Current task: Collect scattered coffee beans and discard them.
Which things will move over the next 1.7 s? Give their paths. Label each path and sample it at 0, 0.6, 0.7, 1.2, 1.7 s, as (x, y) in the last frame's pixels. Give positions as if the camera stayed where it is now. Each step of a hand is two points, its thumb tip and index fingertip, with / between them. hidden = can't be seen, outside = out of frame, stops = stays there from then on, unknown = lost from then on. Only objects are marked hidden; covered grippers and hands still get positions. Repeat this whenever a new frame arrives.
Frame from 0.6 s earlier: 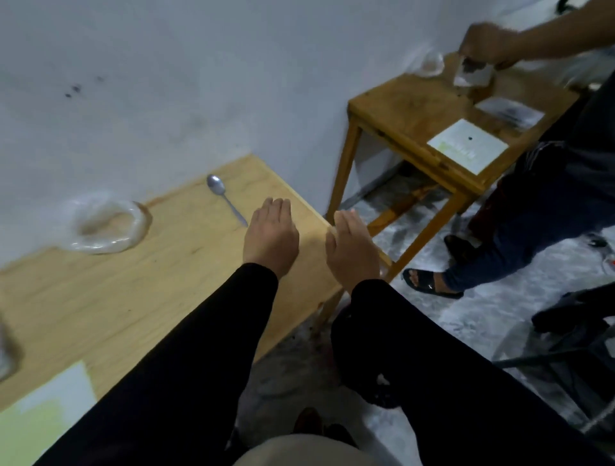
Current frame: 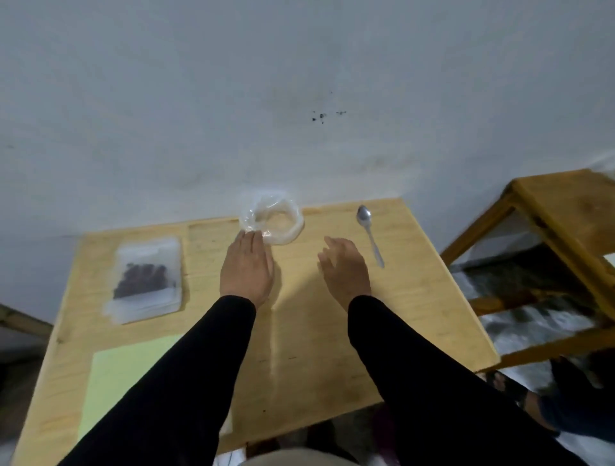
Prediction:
clear plastic bag with rolled rim: (273, 217) (271, 214) (268, 217) (295, 213) (427, 283)
left hand: (262, 255)/(252, 237) (259, 262)/(249, 252) (259, 264)/(249, 253) (272, 268)/(268, 249) (371, 323)/(366, 303)
right hand: (322, 253)/(326, 236) (292, 235)/(290, 219) (290, 232)/(287, 221) (311, 236)/(311, 232) (435, 321)/(432, 316)

